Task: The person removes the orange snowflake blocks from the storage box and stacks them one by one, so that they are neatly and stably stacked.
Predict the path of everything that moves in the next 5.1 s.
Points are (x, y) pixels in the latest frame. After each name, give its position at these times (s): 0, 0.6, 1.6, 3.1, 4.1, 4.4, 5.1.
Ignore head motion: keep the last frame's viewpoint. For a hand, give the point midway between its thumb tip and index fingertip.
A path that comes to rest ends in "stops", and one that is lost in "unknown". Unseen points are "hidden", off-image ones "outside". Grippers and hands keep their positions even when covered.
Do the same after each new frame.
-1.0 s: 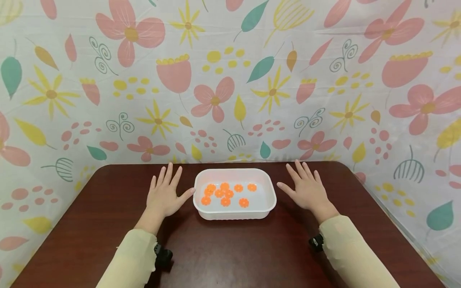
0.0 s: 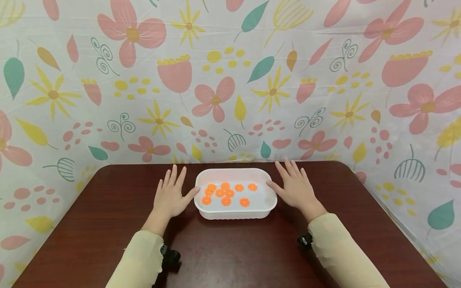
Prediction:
orange snowflake block: (253, 187) (253, 187) (253, 187) (241, 194) (240, 194) (240, 194) (242, 186)
right hand: (279, 172) (271, 169) (256, 174) (251, 192) (249, 195) (250, 192) (251, 185)

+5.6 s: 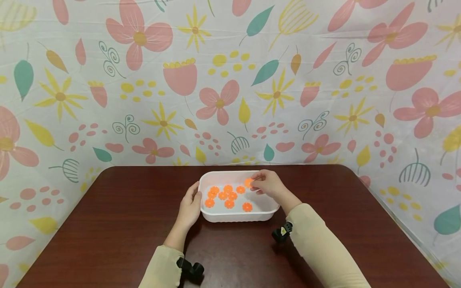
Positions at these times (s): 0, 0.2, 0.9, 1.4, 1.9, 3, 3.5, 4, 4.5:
orange snowflake block: (249, 183) (252, 181) (267, 177) (277, 178) (283, 182) (288, 189) (289, 192) stops
right hand: (258, 181) (261, 179) (277, 175) (286, 176) (293, 180) (299, 189) (300, 190) stops

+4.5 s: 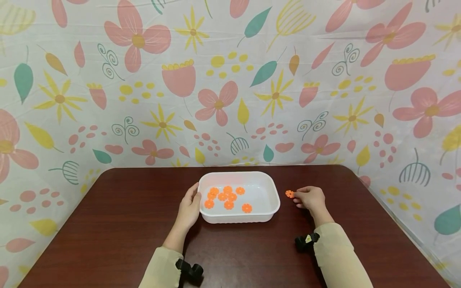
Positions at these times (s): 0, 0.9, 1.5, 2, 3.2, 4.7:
right hand: (302, 192) (288, 181) (276, 180) (261, 184) (250, 204) (252, 203)

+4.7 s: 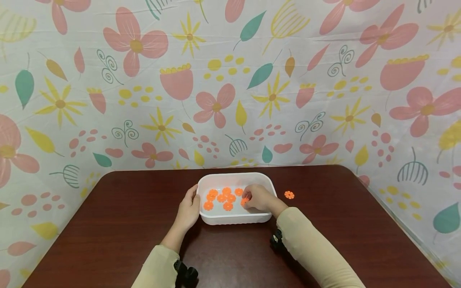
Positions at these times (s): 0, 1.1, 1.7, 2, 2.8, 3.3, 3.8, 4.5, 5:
orange snowflake block: (246, 202) (245, 192) (253, 186) (256, 184) (272, 181) (280, 182) (287, 185) (291, 191) (290, 192)
right hand: (251, 204) (252, 191) (261, 185) (265, 182) (282, 179) (291, 180) (298, 184) (302, 188) (302, 190)

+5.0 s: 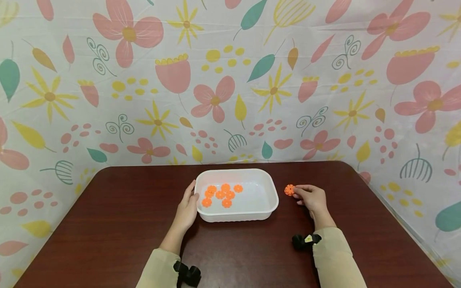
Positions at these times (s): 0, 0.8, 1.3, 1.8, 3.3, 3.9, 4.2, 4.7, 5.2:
right hand: (303, 187) (303, 189) (303, 188) (301, 183) (280, 168) (267, 169) (259, 171) (250, 174) (247, 179)

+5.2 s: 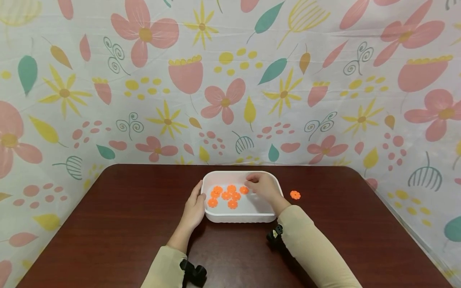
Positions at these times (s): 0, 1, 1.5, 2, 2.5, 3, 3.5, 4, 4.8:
orange snowflake block: (244, 190) (245, 191) (245, 193) (246, 192) (245, 191) (245, 187) (247, 185) (250, 180) (259, 176)
right hand: (253, 181) (251, 193) (252, 193) (252, 192) (251, 191) (252, 188) (254, 185) (257, 181) (266, 175)

